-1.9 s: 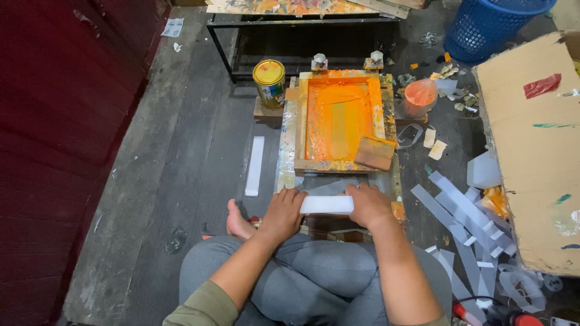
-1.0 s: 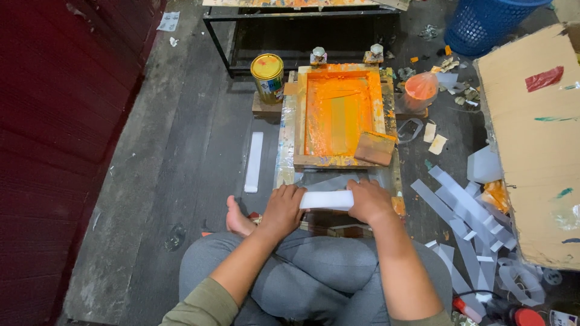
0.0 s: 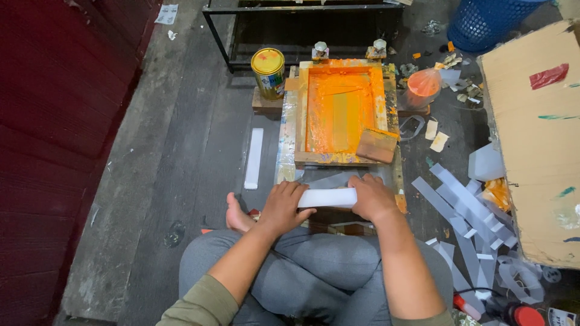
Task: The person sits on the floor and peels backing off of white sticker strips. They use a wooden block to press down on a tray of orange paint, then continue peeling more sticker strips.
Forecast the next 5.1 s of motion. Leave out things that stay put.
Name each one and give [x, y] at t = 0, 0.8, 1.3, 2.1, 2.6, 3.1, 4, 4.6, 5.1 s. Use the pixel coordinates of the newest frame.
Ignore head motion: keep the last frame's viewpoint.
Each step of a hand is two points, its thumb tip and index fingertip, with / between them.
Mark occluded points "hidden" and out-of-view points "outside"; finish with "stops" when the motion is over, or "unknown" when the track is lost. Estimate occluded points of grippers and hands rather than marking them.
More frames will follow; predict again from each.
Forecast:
right hand: [355, 209]/[352, 192] [353, 210]/[350, 193] [351, 207]/[349, 194] [351, 202]/[347, 192] [353, 205]/[348, 191] [351, 205]/[346, 192] [346, 210]/[343, 192] [341, 205]/[339, 188] [346, 205]/[339, 188]

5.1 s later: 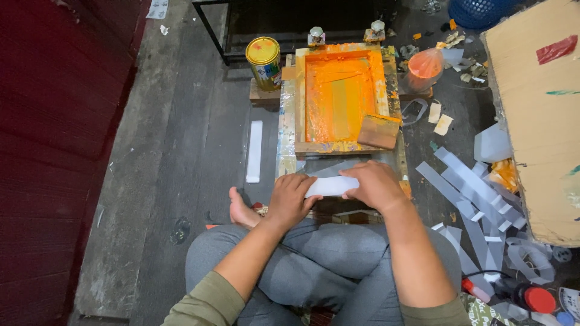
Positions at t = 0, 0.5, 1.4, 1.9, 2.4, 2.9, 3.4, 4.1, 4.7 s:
single translucent sticker strip: hidden hidden [331, 182] [327, 176] [326, 173] [326, 171] [324, 171] [322, 179] [339, 173]
left hand: [320, 196]/[316, 178] [321, 197]/[315, 178] [321, 196]/[315, 177] [307, 182]/[307, 172] [300, 179]/[297, 168] [296, 171]/[292, 161] [292, 167]/[289, 163] [288, 164]/[288, 163] [297, 171]/[295, 176]
right hand: [348, 193]/[341, 177] [346, 196]/[341, 175] [343, 181]/[349, 183] [342, 175]/[346, 178] [343, 171]/[345, 173] [340, 170]/[341, 171] [335, 171]/[340, 171] [364, 163]/[339, 147] [321, 172]/[314, 160]

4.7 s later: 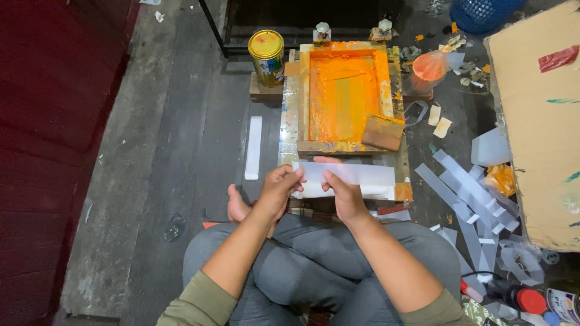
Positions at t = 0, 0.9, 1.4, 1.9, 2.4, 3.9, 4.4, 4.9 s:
single translucent sticker strip: [344, 174] [348, 181] [343, 176] [315, 169] [297, 165] [270, 178] [260, 181] [284, 179]
left hand: [301, 171]/[298, 175] [311, 180]/[306, 184] [293, 166]/[295, 174] [263, 160]/[273, 169] [248, 159]/[257, 164] [305, 181]/[307, 153] [304, 179]/[317, 161] [296, 174]/[312, 156]
right hand: [327, 173]/[320, 160] [317, 173]/[308, 167] [324, 169]/[315, 160] [327, 167]/[319, 159] [329, 166]/[323, 158] [320, 181]/[309, 170] [308, 188]/[298, 174] [328, 180]/[318, 169]

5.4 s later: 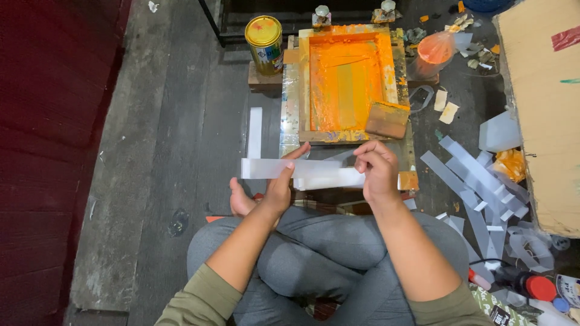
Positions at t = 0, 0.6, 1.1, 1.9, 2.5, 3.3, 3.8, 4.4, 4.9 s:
single translucent sticker strip: [291, 168] [291, 166] [312, 158] [328, 159] [324, 158] [337, 168] [352, 188] [351, 180] [341, 175]
left hand: [290, 163]/[306, 145] [286, 161]/[311, 152] [281, 159]/[299, 151] [278, 171]/[276, 168] [268, 174]/[271, 162] [285, 174]/[277, 164] [302, 186]/[299, 169] [305, 188]/[303, 169] [294, 177]/[290, 163]
right hand: [362, 156]/[354, 150] [335, 157]/[342, 136] [351, 153]/[354, 134] [380, 157]/[376, 153] [374, 152]/[374, 147] [327, 174]/[316, 160] [312, 189]/[296, 177] [316, 185]/[302, 178] [324, 175]/[312, 168]

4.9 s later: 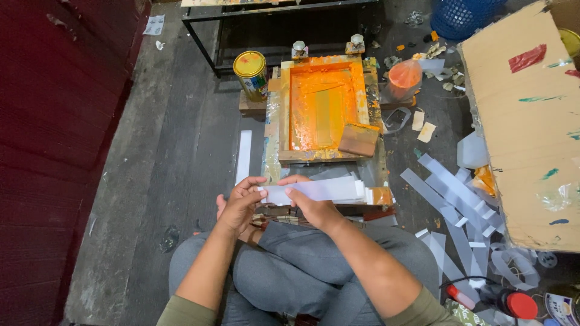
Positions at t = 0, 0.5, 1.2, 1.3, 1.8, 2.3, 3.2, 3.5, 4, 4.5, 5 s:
single translucent sticker strip: [308, 190] [295, 185] [280, 177] [277, 176] [271, 174] [246, 197] [257, 201] [255, 200] [272, 188] [294, 180] [299, 176]
left hand: [266, 192]/[264, 179] [257, 184]/[253, 176] [241, 177]/[238, 172] [238, 176]/[237, 171] [232, 178]/[250, 167] [269, 204]/[274, 168] [274, 195]/[286, 183] [270, 192]/[283, 177] [266, 189]/[278, 175] [262, 188]/[277, 177] [265, 187]/[276, 180]
right hand: [288, 190]/[279, 184] [297, 182]/[289, 174] [311, 171]/[302, 162] [314, 171]/[303, 160] [310, 172]/[299, 162] [288, 194]/[275, 180] [288, 202]/[271, 185] [303, 195]/[283, 183] [321, 179]/[310, 172] [338, 166]/[333, 160] [340, 162]/[335, 155]

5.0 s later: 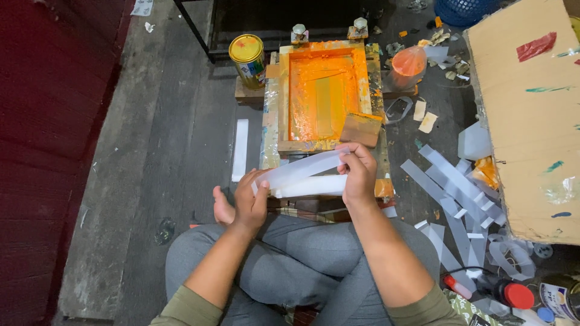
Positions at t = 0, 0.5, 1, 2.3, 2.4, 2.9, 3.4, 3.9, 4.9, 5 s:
single translucent sticker strip: [300, 168] [305, 163] [307, 155] [302, 169] [302, 170] [304, 168] [307, 166] [305, 155] [297, 155] [295, 157]
left hand: [264, 179]/[276, 172] [265, 176]/[271, 174] [266, 176]/[268, 174] [264, 175]/[266, 169] [263, 174]/[265, 170] [265, 172]/[268, 165] [267, 173]/[270, 172] [275, 180]/[276, 181] [288, 190]/[287, 191] [286, 188]/[285, 190]
right hand: [342, 154]/[337, 147] [344, 152]/[340, 144] [335, 147]/[336, 143] [297, 183]/[299, 176] [296, 180]/[297, 176] [295, 180]/[297, 175] [297, 176]/[298, 173] [300, 169]/[304, 169] [302, 166]/[303, 164] [301, 165]/[302, 162]

